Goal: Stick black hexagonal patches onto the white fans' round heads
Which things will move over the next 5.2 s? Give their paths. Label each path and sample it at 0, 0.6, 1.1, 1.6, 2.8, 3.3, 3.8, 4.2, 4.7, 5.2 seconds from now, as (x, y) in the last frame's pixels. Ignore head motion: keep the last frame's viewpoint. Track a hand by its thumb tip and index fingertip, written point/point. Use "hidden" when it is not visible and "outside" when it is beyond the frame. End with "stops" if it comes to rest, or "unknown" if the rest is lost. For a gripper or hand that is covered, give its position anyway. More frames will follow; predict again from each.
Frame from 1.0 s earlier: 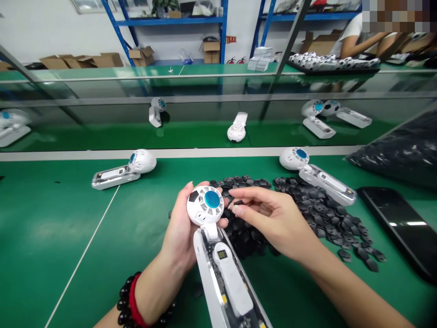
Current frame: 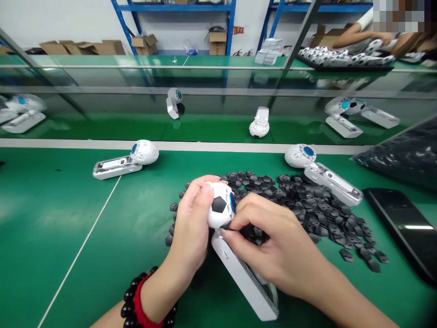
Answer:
white folding fan with round head: (225, 237) (242, 250) (227, 238) (224, 240) hidden hidden (236, 233) (230, 241) (235, 248) (226, 245)
left hand: (210, 180)/(217, 183) (231, 186)/(235, 186) (199, 176)/(211, 177) (198, 172)/(210, 176) unknown
right hand: (229, 226)/(234, 237) (222, 258)/(217, 193) (253, 180)/(243, 177) (248, 214)/(248, 214) unknown

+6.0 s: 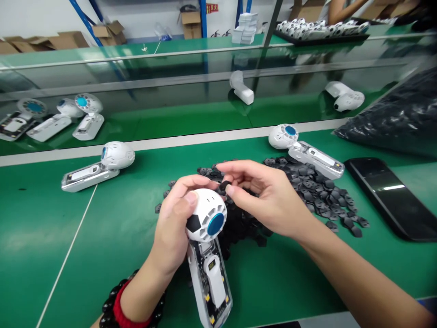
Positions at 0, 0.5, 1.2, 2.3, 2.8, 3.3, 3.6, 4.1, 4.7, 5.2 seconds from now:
white folding fan with round head: (207, 250) (209, 254) (202, 246) (190, 237) (175, 238) (214, 176) (226, 193) (194, 174) (208, 182) (203, 182)
black plastic patch: (225, 187) (215, 196) hidden hidden hidden hidden hidden hidden hidden hidden
black plastic patch: hidden hidden hidden hidden hidden hidden hidden hidden (223, 204) (213, 213)
right hand: (229, 188)/(215, 174) (224, 198)/(209, 201) (207, 230)/(201, 197) (198, 254)/(187, 210) (180, 273)/(173, 206) (248, 173)/(247, 153) (250, 166)/(246, 134) (238, 192)/(242, 195) (235, 205)/(222, 210) (227, 229)/(216, 220)

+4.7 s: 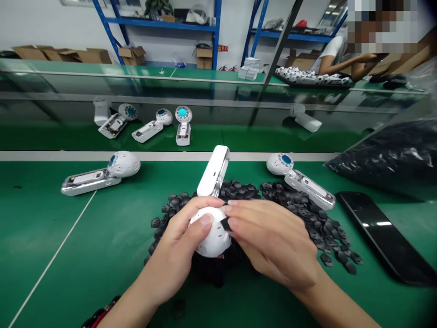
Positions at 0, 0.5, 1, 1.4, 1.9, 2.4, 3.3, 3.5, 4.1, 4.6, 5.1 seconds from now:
white folding fan with round head: (212, 200) (207, 200) (204, 196) (212, 200) (194, 180) (195, 173) (202, 175) (215, 178) (221, 186) (198, 183) (236, 220)
black plastic patch: (226, 224) (215, 232) (211, 239) (223, 260) (208, 235) hidden hidden hidden hidden hidden hidden
black plastic patch: hidden hidden hidden hidden hidden hidden hidden (228, 205) (217, 224) hidden hidden
left hand: (213, 210)/(220, 208) (212, 214)/(219, 210) (226, 238)/(216, 216) (239, 250)/(231, 232) (212, 231)/(166, 167) (218, 223)/(198, 179) (221, 219)/(206, 191) (225, 222)/(211, 197) (231, 234)/(216, 203) (217, 220)/(214, 215) (225, 231)/(217, 198)
right hand: (237, 226)/(224, 230) (228, 250)/(217, 240) (210, 259)/(217, 193) (188, 301)/(215, 181) (224, 199)/(221, 178) (234, 194)/(233, 197) (233, 198)/(225, 192) (226, 203)/(224, 196) (210, 225)/(225, 209) (218, 206)/(218, 204) (197, 262)/(195, 217)

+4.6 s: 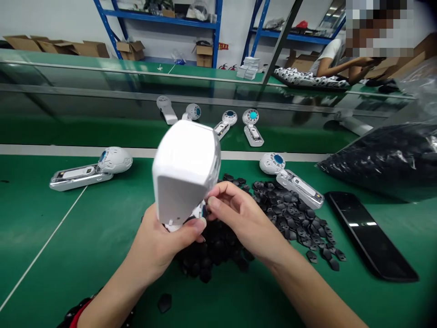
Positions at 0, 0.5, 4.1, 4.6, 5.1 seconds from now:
white folding fan with round head: (186, 180) (221, 218) (208, 280) (187, 278) (187, 271)
left hand: (203, 218)/(201, 213) (211, 229)/(206, 196) (246, 286)/(228, 221) (209, 238)/(215, 208) (203, 222)/(210, 204)
right hand: (202, 204)/(205, 202) (177, 258)/(181, 214) unknown

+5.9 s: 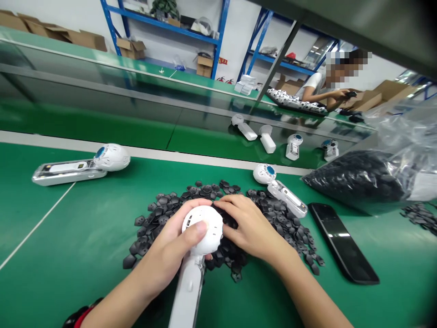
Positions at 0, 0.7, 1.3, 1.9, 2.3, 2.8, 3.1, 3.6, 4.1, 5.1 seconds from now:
white folding fan with round head: (194, 260) (193, 260) (192, 259) (192, 263) (193, 264) (208, 258) (212, 265) (214, 266) (201, 255) (195, 264)
black plastic patch: hidden hidden (224, 216) (218, 228) (214, 232) (223, 264) (228, 282) (231, 282) (205, 243) (182, 210)
left hand: (211, 216)/(208, 206) (211, 215)/(208, 205) (209, 211)/(205, 202) (210, 210)/(210, 204) (223, 226)/(219, 209) (240, 237)/(224, 215) (258, 252)/(234, 222) (251, 285)/(235, 252) (232, 250)/(223, 241) (184, 196)/(189, 198)
right hand: (217, 223)/(211, 208) (229, 207)/(221, 204) (223, 212)/(224, 218) (218, 226)/(230, 240) (208, 244)/(231, 243) outside/(209, 200) outside/(208, 212) outside/(210, 217) (223, 264)/(196, 211) (222, 216)/(218, 207)

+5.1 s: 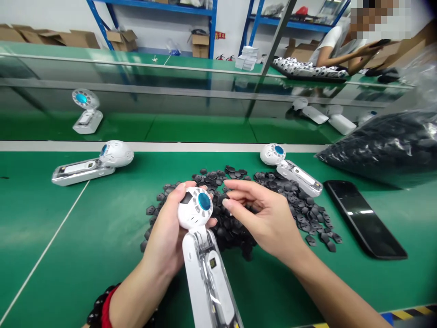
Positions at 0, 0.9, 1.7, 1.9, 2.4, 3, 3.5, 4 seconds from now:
white folding fan with round head: (203, 246) (214, 250) (218, 242) (218, 246) (224, 249) (224, 250) (216, 250) (220, 254)
black plastic patch: (186, 198) (198, 200) (209, 191) (212, 194) (224, 207) (225, 211) (216, 201) (222, 208)
black plastic patch: (225, 197) (209, 220) (219, 210) (222, 214) (230, 235) (232, 237) (220, 227) (225, 236)
left hand: (187, 184)/(192, 186) (191, 184)/(199, 188) (223, 204)/(206, 182) (226, 209)/(212, 185) (246, 252)/(222, 187) (242, 244)/(220, 193) (236, 237)/(221, 190) (247, 246)/(232, 196)
right hand: (225, 201)/(221, 191) (210, 217)/(212, 214) (220, 207)/(211, 184) (218, 219)/(208, 185) (215, 250)/(210, 194) (215, 250)/(211, 198) (213, 245)/(208, 194) (214, 256)/(208, 199)

